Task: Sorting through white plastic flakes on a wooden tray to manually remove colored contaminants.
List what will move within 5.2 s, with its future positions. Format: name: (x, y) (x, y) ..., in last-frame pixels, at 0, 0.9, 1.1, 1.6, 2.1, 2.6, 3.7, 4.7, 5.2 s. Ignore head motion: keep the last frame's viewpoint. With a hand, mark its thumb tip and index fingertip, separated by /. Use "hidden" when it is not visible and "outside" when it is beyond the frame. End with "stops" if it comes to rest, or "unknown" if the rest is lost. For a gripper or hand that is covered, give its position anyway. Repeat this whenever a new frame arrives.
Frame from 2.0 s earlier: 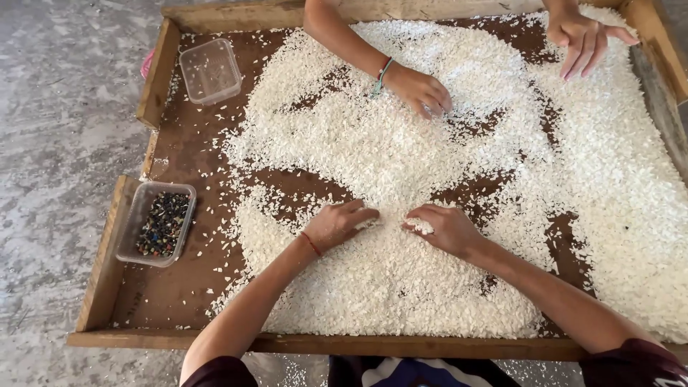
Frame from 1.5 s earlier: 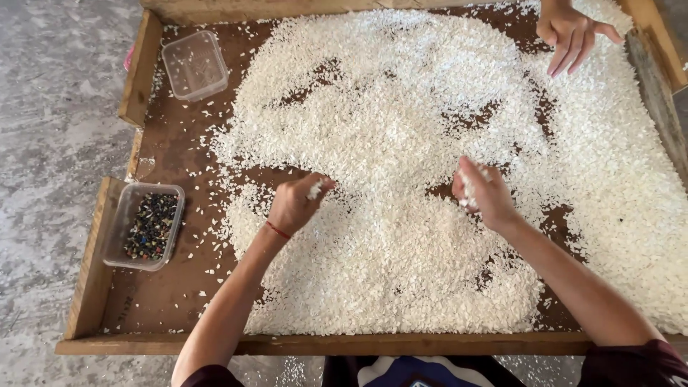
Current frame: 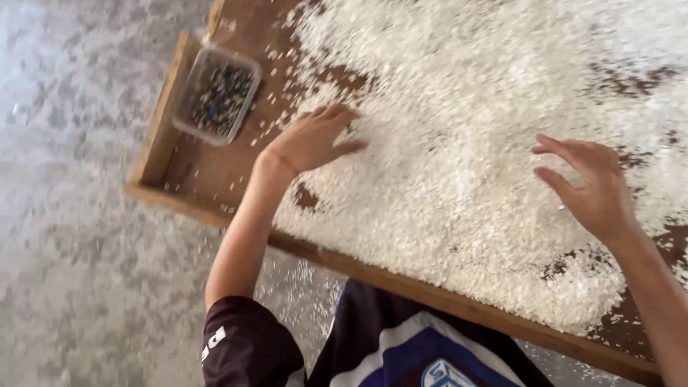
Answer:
pile of white plastic flakes: (462, 145) (418, 129) (429, 126) (466, 146) (498, 163) (459, 144) (483, 143) (520, 160) (654, 214)
left hand: (366, 147)/(362, 116) (210, 161)/(200, 147) (211, 159)/(206, 149) (225, 159)/(223, 152) (235, 167)/(234, 162) (223, 158)/(223, 158) (234, 161)/(235, 162) (369, 159)/(347, 124) (553, 203)/(536, 170)
right hand: (534, 171)/(535, 138) (267, 218)/(248, 219) (315, 232)/(305, 239) (445, 278)/(443, 279) (610, 338)/(618, 335) (274, 222)/(256, 212) (360, 253)/(338, 241) unknown

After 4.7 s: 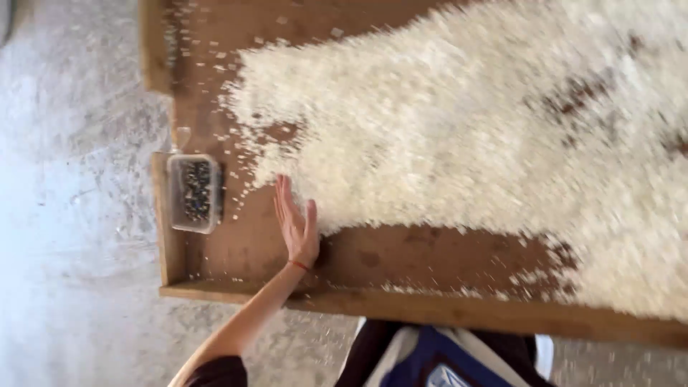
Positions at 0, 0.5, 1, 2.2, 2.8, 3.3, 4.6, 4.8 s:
pile of white plastic flakes: (462, 140) (621, 149) outside (602, 102) (609, 101) outside outside (681, 85)
left hand: (314, 202)/(288, 177) (490, 185)/(465, 154) (665, 191)/(673, 153) (280, 162)/(261, 144) (312, 144)/(301, 127) (624, 66)/(582, 35) (439, 160)/(439, 139) (248, 101)/(226, 96)

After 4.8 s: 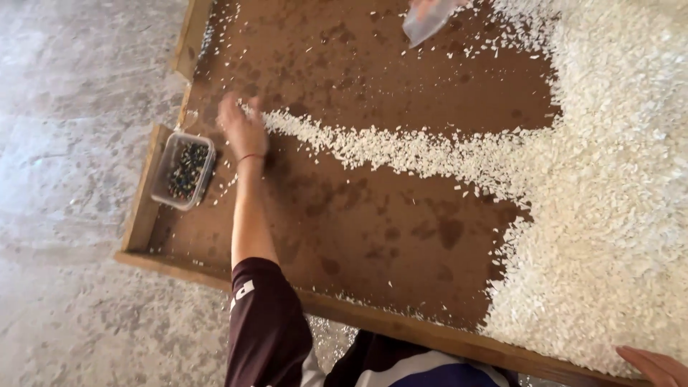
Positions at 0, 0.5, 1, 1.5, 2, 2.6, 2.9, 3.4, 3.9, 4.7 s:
pile of white plastic flakes: (597, 172) (632, 193) (641, 199) (642, 205) (595, 206) (578, 205) stops
left hand: (258, 102)/(239, 94) (282, 101)/(281, 90) (559, 155)/(540, 120) (446, 158)/(461, 135) (315, 146)/(323, 126) (340, 161)/(342, 159) (345, 166)/(345, 169) (347, 168)/(348, 167) (351, 167)/(349, 171) (354, 170)/(352, 173)
right hand: (620, 383)/(614, 348) (666, 383)/(633, 355) (656, 377)/(624, 349) (646, 365)/(619, 345) (651, 363)/(622, 341) (642, 366)/(635, 345) (647, 353)/(636, 346) outside/(644, 358) (656, 355)/(625, 340) (641, 345)/(623, 339)

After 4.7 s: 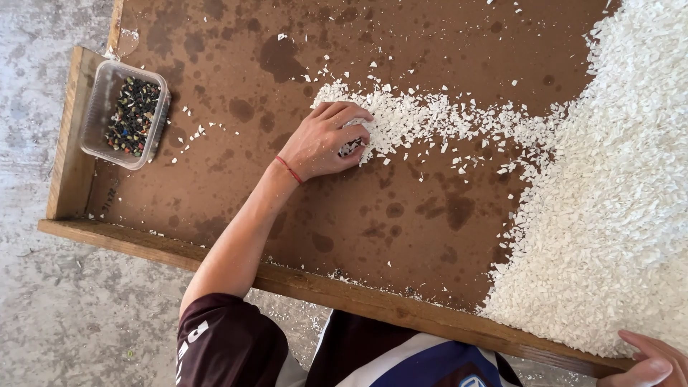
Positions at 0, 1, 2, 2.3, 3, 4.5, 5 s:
pile of white plastic flakes: (607, 193) (602, 193) (595, 193) (620, 207) (624, 186) stops
left hand: (364, 138)/(363, 142) (356, 136)/(351, 138) (254, 124)/(222, 100) (387, 114)/(344, 78) (373, 59)/(361, 48) (210, 122)/(177, 90) (320, 129)/(298, 100)
right hand: (656, 345)/(626, 331) (626, 368)/(615, 344) unknown

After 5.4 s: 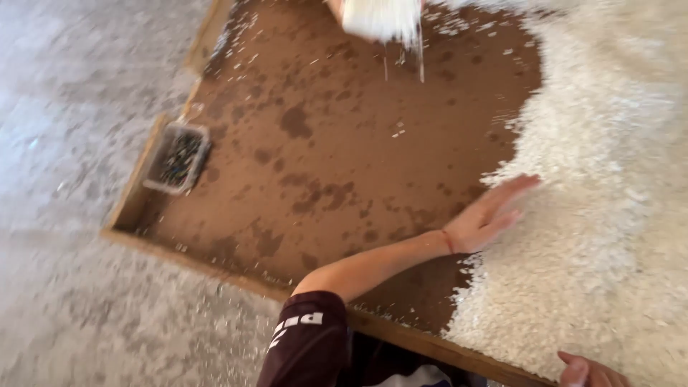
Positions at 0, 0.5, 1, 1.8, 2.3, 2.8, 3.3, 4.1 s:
small blue plastic flake: hidden hidden hidden hidden hidden hidden (337, 87) (198, 124)
left hand: (518, 217)/(537, 183) (361, 171)/(353, 146) (396, 179)/(384, 143) (335, 222)/(352, 188) (332, 211)/(335, 185) (340, 237)/(346, 197) (352, 241)/(353, 200) (364, 239)/(371, 198)

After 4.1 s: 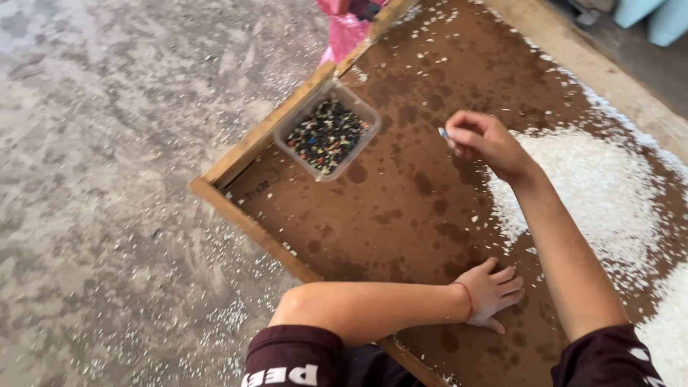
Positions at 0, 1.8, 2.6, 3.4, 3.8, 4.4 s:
left hand: (504, 333)/(523, 291) (514, 321)/(529, 283) (518, 325)/(539, 291) (518, 321)/(540, 284) (521, 325)/(528, 279) (506, 306)/(510, 303)
right hand: (448, 134)/(453, 140) outside unknown

